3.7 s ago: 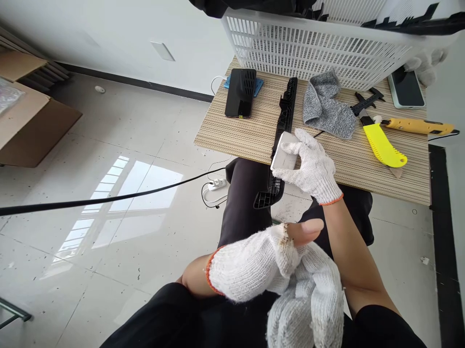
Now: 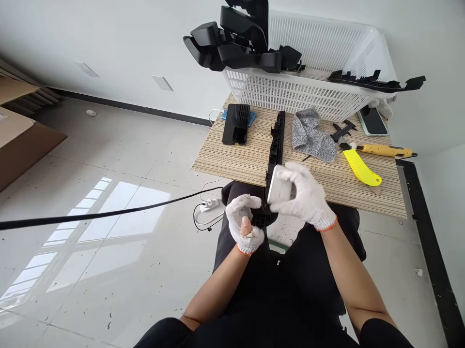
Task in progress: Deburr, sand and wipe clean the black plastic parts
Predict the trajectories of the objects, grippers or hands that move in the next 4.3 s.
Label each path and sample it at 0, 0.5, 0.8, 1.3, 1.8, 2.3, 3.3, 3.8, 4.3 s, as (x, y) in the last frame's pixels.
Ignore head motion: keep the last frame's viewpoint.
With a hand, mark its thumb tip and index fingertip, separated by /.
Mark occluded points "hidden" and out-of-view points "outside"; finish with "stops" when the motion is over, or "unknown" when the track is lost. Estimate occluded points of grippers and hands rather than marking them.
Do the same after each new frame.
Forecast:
silver-grey smartphone: (280, 186) (281, 187) (290, 176) (292, 176) (281, 189) (296, 177) (282, 189) (285, 184) (343, 181)
right hand: (272, 200)/(281, 171) (274, 199)/(284, 170) (276, 196)/(285, 169) (276, 194)/(288, 168) (275, 198)/(282, 171) (294, 183)/(296, 165) (280, 165)/(281, 161) (282, 166)/(285, 160) unknown

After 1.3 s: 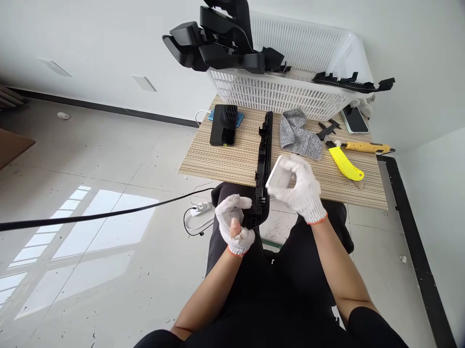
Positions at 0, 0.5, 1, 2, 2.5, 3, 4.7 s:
silver-grey smartphone: (280, 174) (269, 188) (283, 175) (270, 188) (272, 183) (328, 176) (328, 176)
right hand: (266, 193)/(277, 167) (265, 197)/(271, 170) (283, 181)/(284, 164) (269, 165)/(270, 160) (271, 165)/(274, 159) unknown

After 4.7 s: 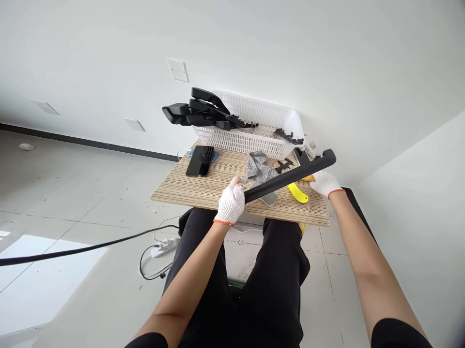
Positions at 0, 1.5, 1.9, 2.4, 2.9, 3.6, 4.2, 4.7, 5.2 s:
long black plastic trim part: hidden (332, 171) (337, 179) (338, 183) (337, 184) (333, 186) stops
yellow corded rotary tool: (310, 179) (365, 216) (334, 209) (333, 212) (344, 208) (364, 198) (363, 196) (333, 209) (359, 198)
right hand: (311, 183)/(310, 174) (366, 218)/(366, 206) (334, 218)/(337, 204) (332, 221)/(336, 208) (343, 218)/(348, 205) (361, 204)/(368, 196) (360, 201)/(368, 195) (332, 217)/(337, 206) (353, 204)/(360, 198)

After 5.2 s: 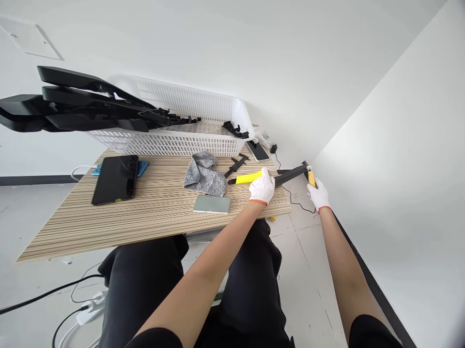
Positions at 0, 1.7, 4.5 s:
long black plastic trim part: (287, 176) (153, 140) hidden
yellow corded rotary tool: (312, 179) (268, 171) (241, 177)
left hand: (271, 177)/(268, 175) (197, 220)/(209, 221) unknown
right hand: (307, 186)/(312, 178) (266, 177)/(271, 179) (141, 265)/(141, 257)

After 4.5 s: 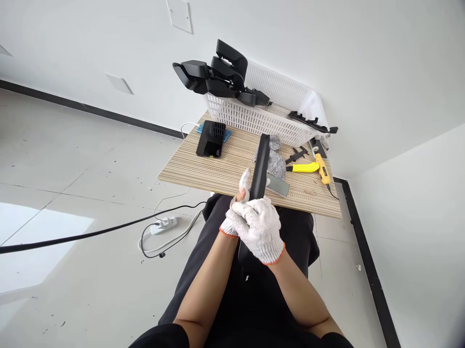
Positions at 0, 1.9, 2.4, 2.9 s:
grey knitted cloth: (275, 159) (301, 155) (266, 180) (255, 153)
right hand: (231, 212)/(229, 206) (314, 134)/(300, 136) (275, 153)/(275, 144) (253, 166)/(253, 153)

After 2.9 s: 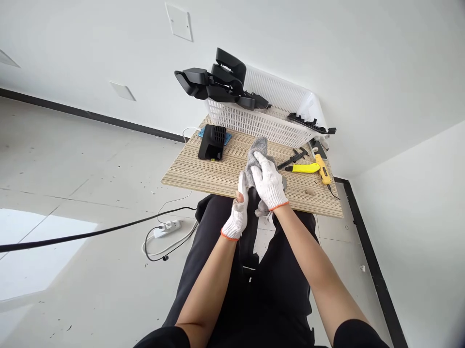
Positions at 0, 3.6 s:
long black plastic trim part: (251, 215) (255, 192)
grey knitted cloth: (256, 155) (266, 144)
left hand: (239, 183)/(246, 169) (236, 196)/(244, 193)
right hand: (254, 167)/(253, 154) (256, 155)/(262, 141)

